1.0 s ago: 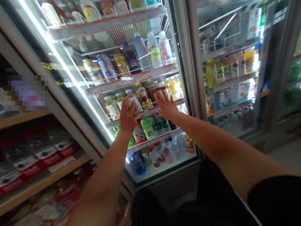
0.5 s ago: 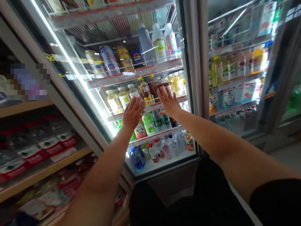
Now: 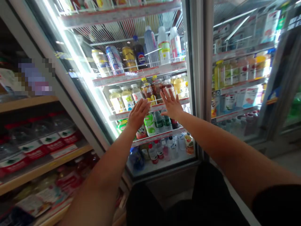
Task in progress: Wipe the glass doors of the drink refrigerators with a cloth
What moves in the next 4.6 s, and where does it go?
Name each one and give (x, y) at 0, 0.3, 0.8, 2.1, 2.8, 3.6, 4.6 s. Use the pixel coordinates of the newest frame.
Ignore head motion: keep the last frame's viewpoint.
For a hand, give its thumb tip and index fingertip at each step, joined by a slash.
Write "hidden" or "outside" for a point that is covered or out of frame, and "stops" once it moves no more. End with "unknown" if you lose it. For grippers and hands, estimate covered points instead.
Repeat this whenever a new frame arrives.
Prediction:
small pale wiping cloth: (145, 105) (145, 114) (139, 113) (119, 119) (108, 115) (121, 99) (139, 94)
left hand: (144, 112)/(150, 103) (147, 118)/(151, 112) (138, 118)/(145, 110) (123, 124)/(123, 113) (114, 117)/(105, 108) (118, 100)/(121, 93) (140, 95)/(144, 90)

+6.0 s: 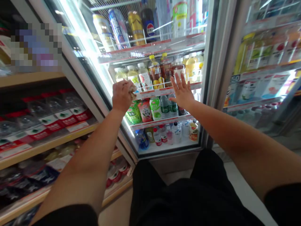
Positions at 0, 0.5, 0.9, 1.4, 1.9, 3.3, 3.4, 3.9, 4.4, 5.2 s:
small pale wiping cloth: (130, 90) (131, 99) (126, 100) (123, 109) (120, 105) (156, 99) (160, 100) (163, 85) (169, 86) (172, 81)
left hand: (130, 91)/(133, 85) (129, 99)/(132, 95) (123, 101)/(125, 95) (121, 108)/(123, 102) (120, 105)/(121, 99) (157, 102)/(157, 87) (148, 101)/(148, 90) (134, 100)/(128, 89) (134, 100)/(128, 88) (133, 101)/(127, 91)
right hand: (171, 99)/(171, 78) (171, 99)/(170, 78) (171, 99)/(171, 78) (171, 98)/(170, 78) (170, 98)/(169, 78) (161, 103)/(153, 97) (162, 101)/(156, 99) (166, 88)/(161, 85) (169, 90)/(162, 84) (172, 87)/(164, 81)

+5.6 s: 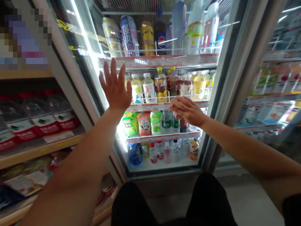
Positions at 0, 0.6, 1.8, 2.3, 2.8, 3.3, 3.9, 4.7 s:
small pale wiping cloth: (177, 108) (181, 90) (173, 102) (166, 89) (156, 83) (146, 98) (173, 83) (202, 95)
left hand: (130, 83)/(124, 66) (130, 84)/(122, 67) (133, 106)/(126, 92) (133, 114)/(129, 102) stops
right hand: (178, 111)/(168, 108) (181, 97)/(175, 85) (175, 109)/(164, 103) (169, 99)/(158, 90) (158, 92)/(150, 80) (150, 104)/(138, 99) (174, 94)/(163, 81) (201, 103)/(195, 92)

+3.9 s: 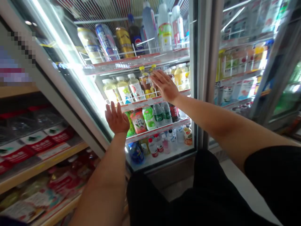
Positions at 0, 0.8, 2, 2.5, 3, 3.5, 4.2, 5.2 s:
small pale wiping cloth: (155, 78) (181, 85) (151, 82) (138, 98) (137, 98) (127, 88) (138, 100) (133, 94)
left hand: (126, 113)/(118, 103) (125, 113)/(118, 103) (124, 113)/(118, 103) (125, 114)/(118, 104) (147, 107)/(145, 96) (131, 92)/(129, 82) (140, 107)/(144, 103) (133, 100)/(141, 89)
right hand: (158, 87)/(146, 78) (183, 91)/(176, 83) (155, 89)/(144, 82) (142, 102)/(131, 98) (152, 96)/(142, 84) (167, 102)/(161, 78) (165, 104)/(162, 79) (168, 105)/(162, 80)

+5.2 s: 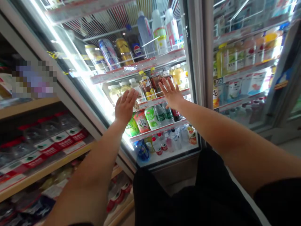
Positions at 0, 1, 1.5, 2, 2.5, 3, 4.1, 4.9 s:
small pale wiping cloth: (132, 97) (125, 91) (127, 91) (136, 102) (131, 105) (128, 107) (111, 103) (117, 114)
left hand: (133, 103)/(139, 93) (128, 100)/(131, 89) (130, 98)/(133, 89) (137, 108)/(143, 102) (133, 112)/(139, 104) (129, 113)/(136, 107) (119, 111)/(121, 101) (123, 119)/(127, 110)

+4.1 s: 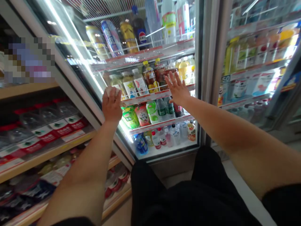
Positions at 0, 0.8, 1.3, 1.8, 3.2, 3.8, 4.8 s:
small pale wiping cloth: (112, 93) (118, 105) (114, 100) (131, 96) (158, 91) (149, 74) (137, 76)
left hand: (120, 102)/(123, 92) (124, 111)/(128, 102) (120, 108)/(123, 98) (133, 104)/(140, 94) (159, 97)/(166, 94) (151, 84)/(158, 78) (141, 87)/(147, 78)

